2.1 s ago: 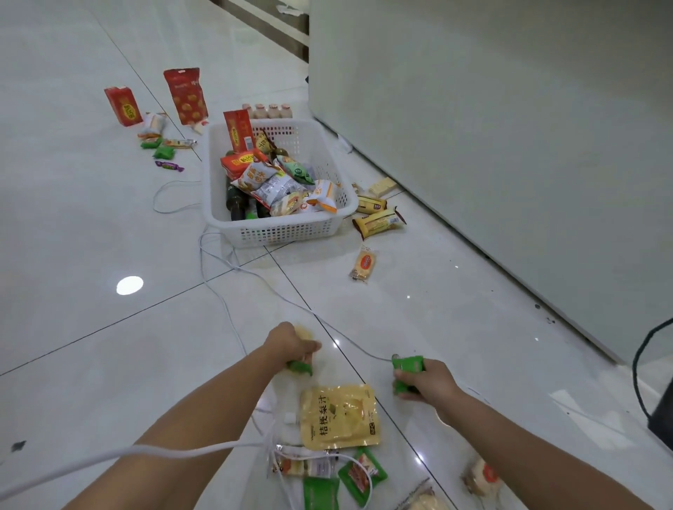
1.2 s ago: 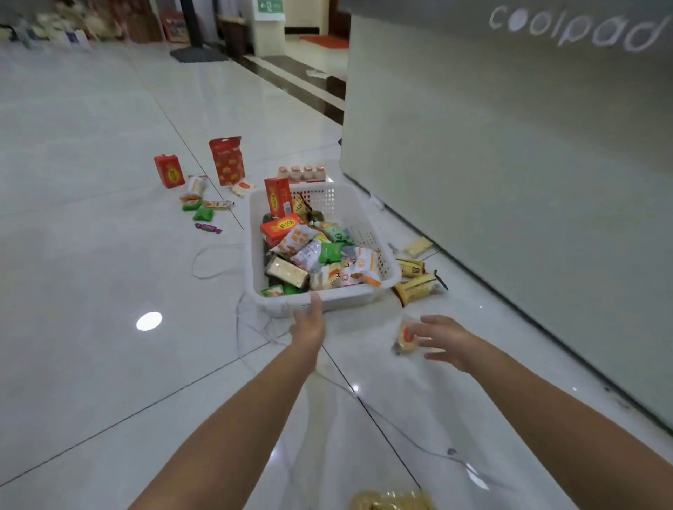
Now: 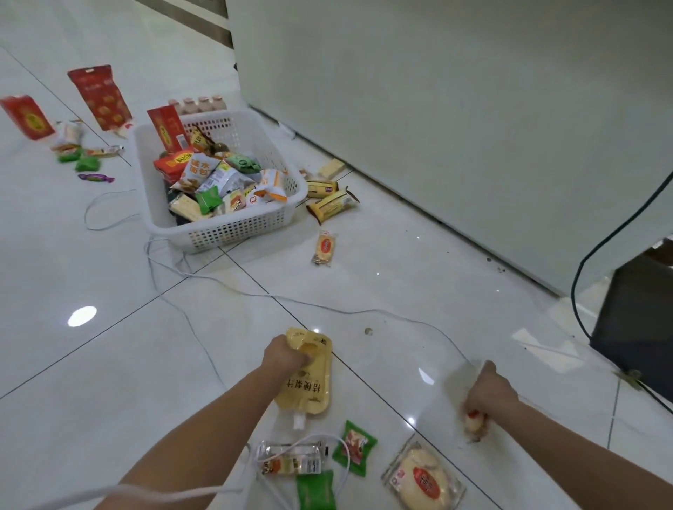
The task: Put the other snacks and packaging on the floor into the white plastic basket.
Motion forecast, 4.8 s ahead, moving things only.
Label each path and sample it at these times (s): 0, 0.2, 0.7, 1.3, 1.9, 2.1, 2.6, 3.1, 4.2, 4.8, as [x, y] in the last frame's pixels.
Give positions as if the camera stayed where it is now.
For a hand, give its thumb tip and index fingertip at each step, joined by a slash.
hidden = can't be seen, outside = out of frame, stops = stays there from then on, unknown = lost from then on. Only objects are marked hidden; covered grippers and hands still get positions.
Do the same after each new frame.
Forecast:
yellow spouted drink pouch: [306, 372] [310, 355] [292, 289] [219, 228] [141, 147] [181, 174] [217, 142] [208, 143] stops
small wrapped rice cracker: [475, 417] [500, 385] [418, 254] [277, 21] outside outside outside outside hidden hidden
large round rice cracker pack: [424, 481] [424, 481] [424, 481] [424, 481] [424, 481] [424, 481] [424, 481] [424, 481] [424, 481] [429, 499]
left hand: [311, 357]/[300, 351] [314, 343]/[306, 335] [287, 279]/[279, 275] [156, 126]/[145, 118] outside outside outside/[141, 4] outside/[120, 12] [369, 458]/[345, 373] outside/[314, 413]
right hand: [466, 403]/[490, 370] [484, 374]/[505, 357] [414, 253]/[418, 253] [278, 62]/[286, 79] outside outside outside/[217, 22] outside/[280, 23] [387, 400]/[408, 366] [412, 485]/[418, 423]

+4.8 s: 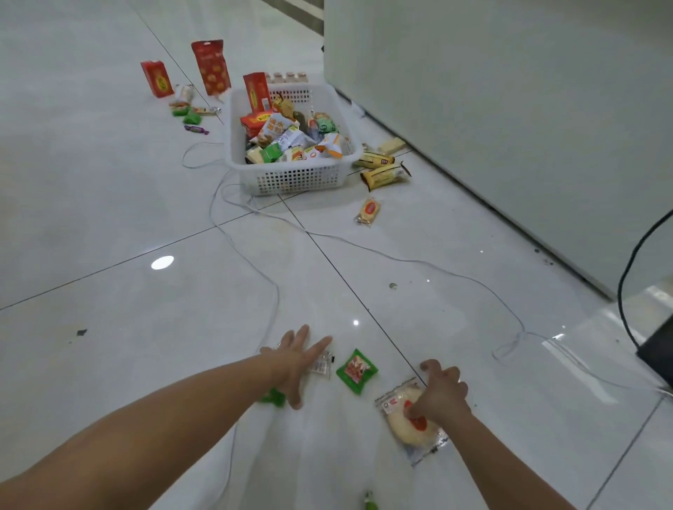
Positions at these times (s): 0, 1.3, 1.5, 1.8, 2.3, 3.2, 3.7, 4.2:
large round rice cracker pack: [412, 419] [438, 400] [447, 412] [468, 435] [450, 416] [460, 422] [399, 390] [421, 406]
plain green snack packet: [273, 396] [367, 375] [371, 369] [365, 387] [376, 445] [330, 393] [307, 367] hidden
green snack packet with picture: [356, 371] [367, 372] [372, 371] [367, 388] [375, 454] hidden hidden hidden
green wrapped candy: [370, 502] [370, 502] [370, 502] [370, 502] [370, 502] [393, 499] [328, 401] hidden
left hand: [297, 406]/[328, 333] [369, 368]/[353, 351] [370, 379]/[364, 351] [368, 400]/[360, 358] [354, 468]/[384, 460] [360, 475]/[365, 471] [322, 382]/[298, 370] [350, 403]/[335, 380]
right hand: [402, 413]/[421, 369] [428, 387]/[442, 386] [434, 401]/[448, 399] [454, 422]/[469, 419] [438, 403]/[452, 398] [450, 408]/[465, 406] [389, 382]/[403, 376] [411, 396]/[424, 394]

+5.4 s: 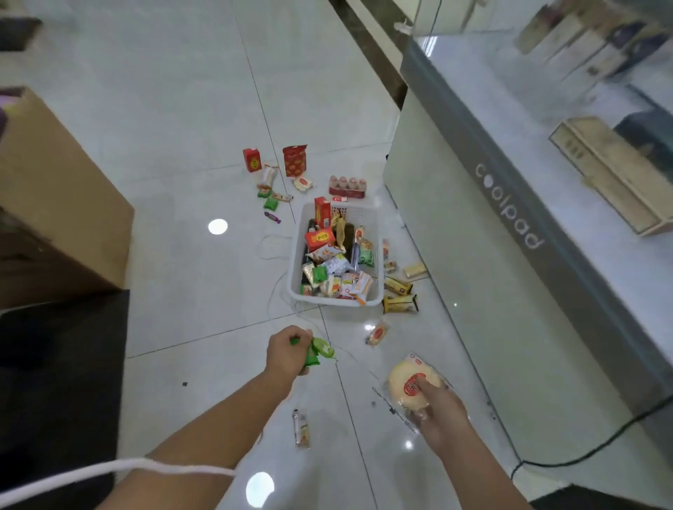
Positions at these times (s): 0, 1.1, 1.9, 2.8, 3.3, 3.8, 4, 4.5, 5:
large round rice cracker pack: [413, 385] [352, 254] stops
plain green snack packet: [309, 353] [311, 288] stops
green wrapped candy: [323, 347] [345, 255] [345, 255] [345, 255] hidden hidden hidden hidden hidden
yellow and brown snack pack: [400, 304] [400, 304] [403, 301] [405, 265] [323, 270] stops
yellow and brown snack pack: [397, 285] [397, 285] [394, 284] [420, 266] [359, 259] stops
oblong rice cracker with red label: [376, 333] [376, 333] [376, 333] [376, 333] [376, 333] [376, 333] [383, 340] [386, 330] [364, 247]
small yellow-orange snack packet: hidden hidden hidden [414, 306] [414, 306] [414, 306] [415, 307] [408, 305] [397, 264]
left hand: [308, 330]/[311, 342] [379, 264]/[372, 246] [389, 299]/[391, 296] [401, 278]/[392, 274] [359, 272]/[344, 252] [388, 320]/[391, 317] [375, 337]/[385, 325] [375, 325]/[378, 319] [364, 261]/[354, 251]
right hand: [414, 381]/[417, 374] [411, 283]/[414, 277] [401, 288]/[403, 277] [413, 268]/[419, 269] [383, 258]/[392, 253] [426, 309]/[432, 305] [418, 311]/[425, 307] [404, 307]/[411, 305] [397, 266]/[398, 269]

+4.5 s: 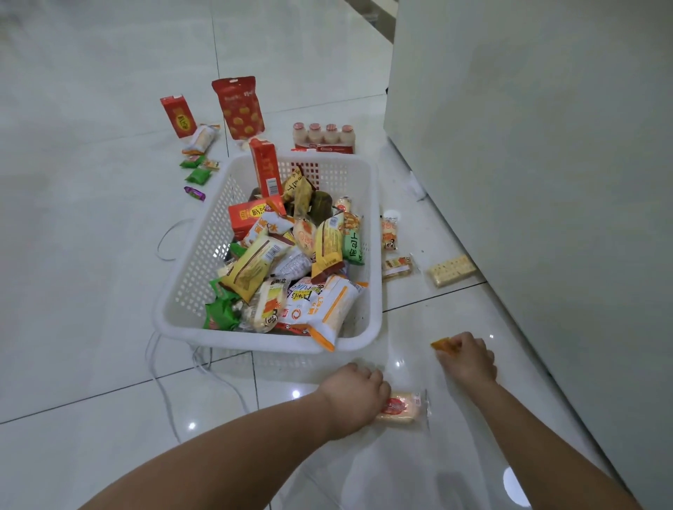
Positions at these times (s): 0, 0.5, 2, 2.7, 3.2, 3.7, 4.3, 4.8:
oblong rice cracker with red label: [397, 407] [322, 204] [269, 285] stops
small yellow-orange snack packet: [445, 344] [411, 249] [351, 258] stops
small clear snack bar packet: [396, 267] [396, 267] [416, 294] [328, 204] [261, 220] stops
pale yellow wafer pack: [451, 270] hidden [455, 292] [439, 275] [334, 212] [334, 212] [334, 212] hidden
orange and clear snack packet: [389, 233] [389, 233] [389, 233] [389, 233] [389, 233] [389, 233] [395, 227] [338, 201]
left hand: [368, 396]/[375, 380] [317, 232]/[295, 211] [402, 301]/[401, 279] [309, 223]/[306, 201] [261, 213]/[227, 173] [266, 210]/[242, 184] [263, 226]/[244, 203] [223, 221]/[196, 190]
right hand: [437, 349]/[450, 343] [411, 252]/[414, 262] [443, 308]/[451, 303] [434, 300]/[457, 275] [381, 182]/[411, 165] [392, 239]/[408, 222] [383, 233]/[388, 238] [363, 151]/[386, 171]

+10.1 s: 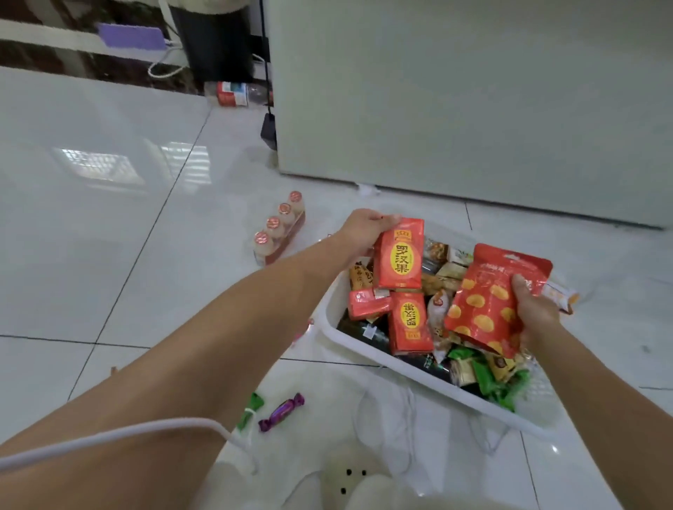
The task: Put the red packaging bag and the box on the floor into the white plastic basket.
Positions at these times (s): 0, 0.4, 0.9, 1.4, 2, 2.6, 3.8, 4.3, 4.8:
red box with yellow label: [400, 253] [414, 300] [414, 300] [414, 300] [414, 300] [414, 300] [414, 300] hidden hidden
red snack bag: [494, 299] [484, 310] [453, 305] stops
white and orange snack pack: [149, 388] [149, 388] [149, 388] [149, 388] [160, 388] [161, 355] [371, 269] stops
round rice cracker pack: [216, 306] [216, 306] [216, 306] [216, 306] [272, 324] [279, 308] [506, 299] stops
left hand: [401, 218]/[394, 228] [405, 255]/[395, 244] [200, 230]/[172, 194] [122, 353]/[80, 316] [139, 398]/[132, 361] [142, 368]/[130, 348] [361, 244]/[350, 211] [229, 262]/[206, 218] [278, 259]/[264, 216]
right hand: [510, 272]/[513, 290] [488, 277]/[520, 275] [311, 199]/[321, 173] [207, 281]/[204, 247] [263, 345]/[242, 306] [247, 319]/[265, 292] [476, 257]/[506, 243] [305, 232]/[318, 197] [314, 265]/[327, 220]

